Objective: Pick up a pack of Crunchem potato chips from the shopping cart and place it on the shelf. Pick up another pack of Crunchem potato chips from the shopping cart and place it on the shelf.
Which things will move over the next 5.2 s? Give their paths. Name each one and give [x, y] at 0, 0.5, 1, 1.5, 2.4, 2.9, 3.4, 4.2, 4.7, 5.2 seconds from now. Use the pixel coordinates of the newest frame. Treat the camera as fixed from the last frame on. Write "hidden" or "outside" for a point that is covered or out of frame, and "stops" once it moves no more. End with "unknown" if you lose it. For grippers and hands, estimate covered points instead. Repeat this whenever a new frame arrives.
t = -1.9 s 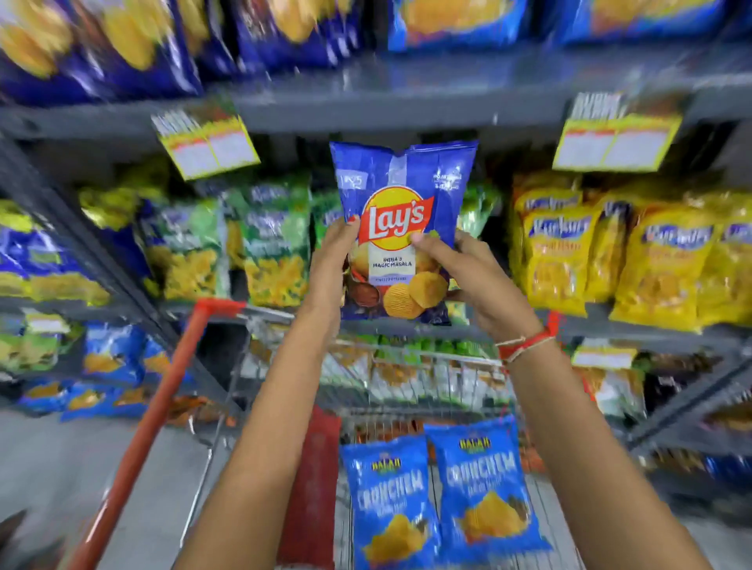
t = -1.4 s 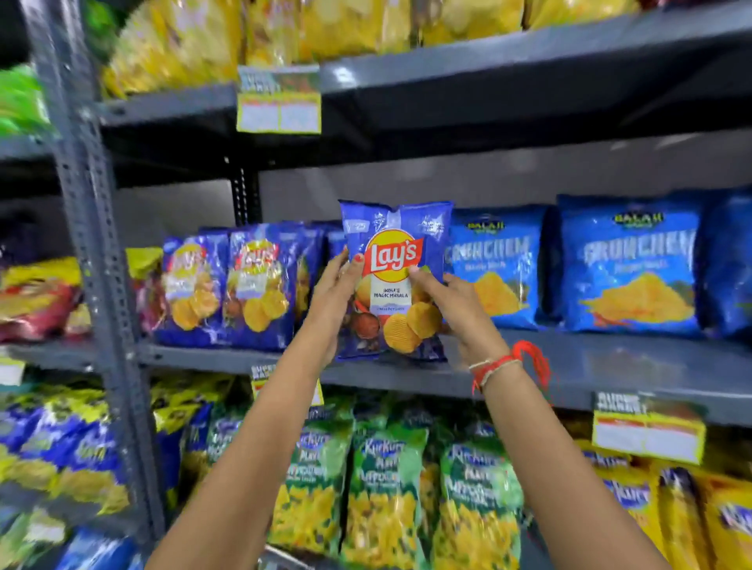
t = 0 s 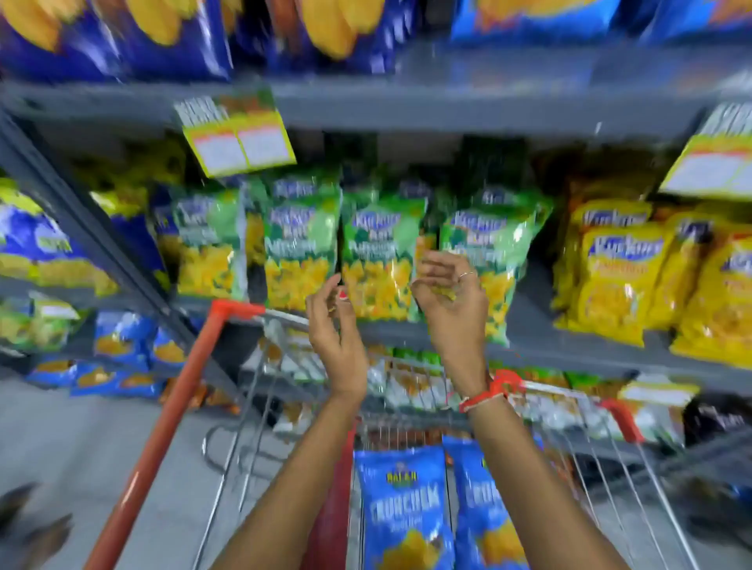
blue Balaji Crunchem chips bag: [404, 515] [406, 519] [408, 522] [424, 470] outside outside outside hidden hidden hidden
blue Balaji Crunchem chips bag: [488, 505] [488, 505] [488, 505] [488, 505] [488, 505] [488, 505] [488, 505] [488, 505] [495, 499] [503, 492]

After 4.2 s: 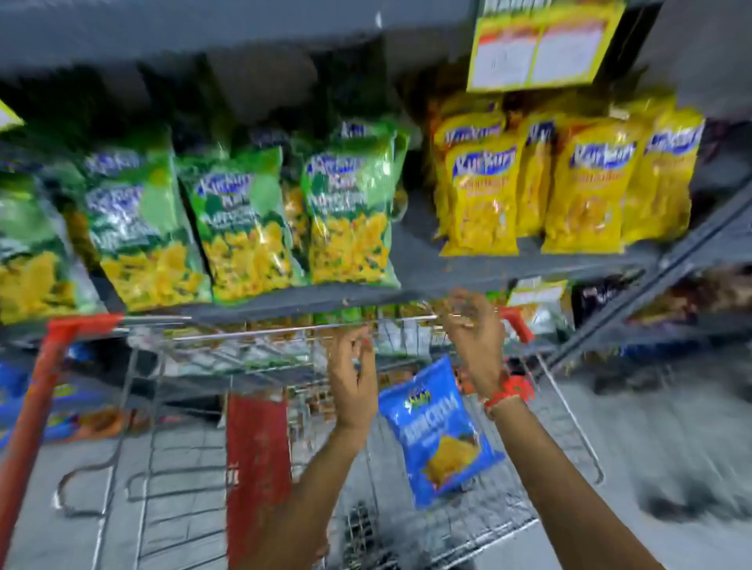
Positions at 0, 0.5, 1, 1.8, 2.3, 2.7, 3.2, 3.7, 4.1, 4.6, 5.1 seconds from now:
blue Balaji Crunchem chips bag: [437, 433] [435, 424] [432, 416] [616, 127] outside outside outside outside outside outside outside

